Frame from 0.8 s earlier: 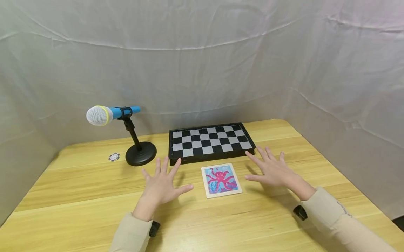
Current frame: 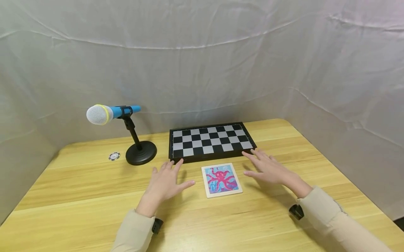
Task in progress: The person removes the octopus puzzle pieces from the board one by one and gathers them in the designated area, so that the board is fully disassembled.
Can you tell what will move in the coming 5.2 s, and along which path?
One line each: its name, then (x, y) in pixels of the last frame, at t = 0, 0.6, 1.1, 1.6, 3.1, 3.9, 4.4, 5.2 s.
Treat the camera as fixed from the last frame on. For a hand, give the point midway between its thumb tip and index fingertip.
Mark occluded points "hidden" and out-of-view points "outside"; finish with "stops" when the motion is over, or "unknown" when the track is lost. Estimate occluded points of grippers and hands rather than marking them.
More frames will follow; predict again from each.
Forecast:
left hand: (189, 170) (192, 173) (194, 173) (198, 171) (210, 171) stops
right hand: (244, 161) (238, 165) (233, 168) (228, 170) (225, 172) stops

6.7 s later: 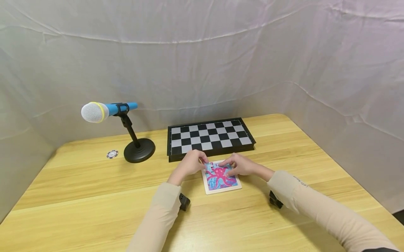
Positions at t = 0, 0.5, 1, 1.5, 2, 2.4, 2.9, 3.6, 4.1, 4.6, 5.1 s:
blue corner puzzle piece with pink tentacle: (209, 167) (209, 166) (206, 165) (197, 165) (185, 166) (178, 167) (174, 169) (169, 171) stops
left hand: (208, 165) (209, 164) (205, 161) (196, 161) (185, 163) (177, 164) (172, 164) (168, 167) (169, 167) (170, 164) (177, 160)

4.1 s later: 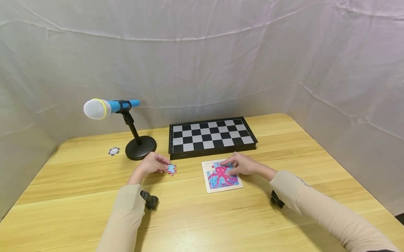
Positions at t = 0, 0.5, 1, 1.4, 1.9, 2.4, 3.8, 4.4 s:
left hand: (171, 165) (172, 162) (179, 159) (185, 158) (197, 158) (210, 160) (213, 167) (213, 167)

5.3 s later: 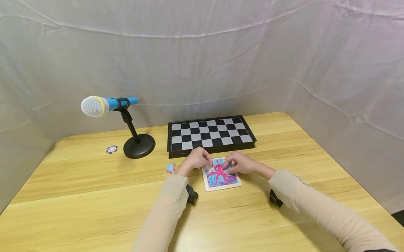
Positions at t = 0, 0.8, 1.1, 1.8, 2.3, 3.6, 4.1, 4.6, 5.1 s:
blue edge puzzle piece with pink octopus head: (218, 163) (218, 163) (217, 162) (208, 160) (198, 159) (184, 164) stops
left hand: (213, 165) (213, 164) (212, 163) (203, 161) (193, 161) (179, 165) (178, 165) (180, 162) (187, 160)

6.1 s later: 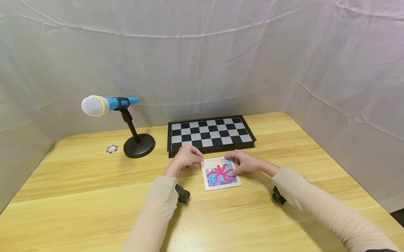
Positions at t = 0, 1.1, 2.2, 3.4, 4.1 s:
left hand: (204, 159) (220, 164) (224, 166) (224, 165) (226, 163)

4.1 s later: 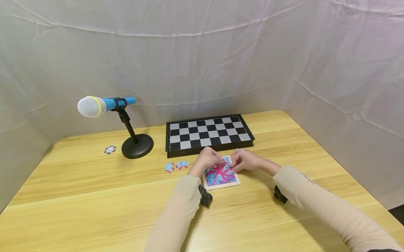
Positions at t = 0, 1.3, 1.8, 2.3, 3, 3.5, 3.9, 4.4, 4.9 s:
light blue corner puzzle piece: (225, 160) (217, 159) (208, 158) (199, 158) (194, 160) (195, 161) stops
left hand: (225, 162) (215, 160) (207, 160) (197, 160) (192, 163) (192, 163) (191, 164) (191, 159) (201, 161)

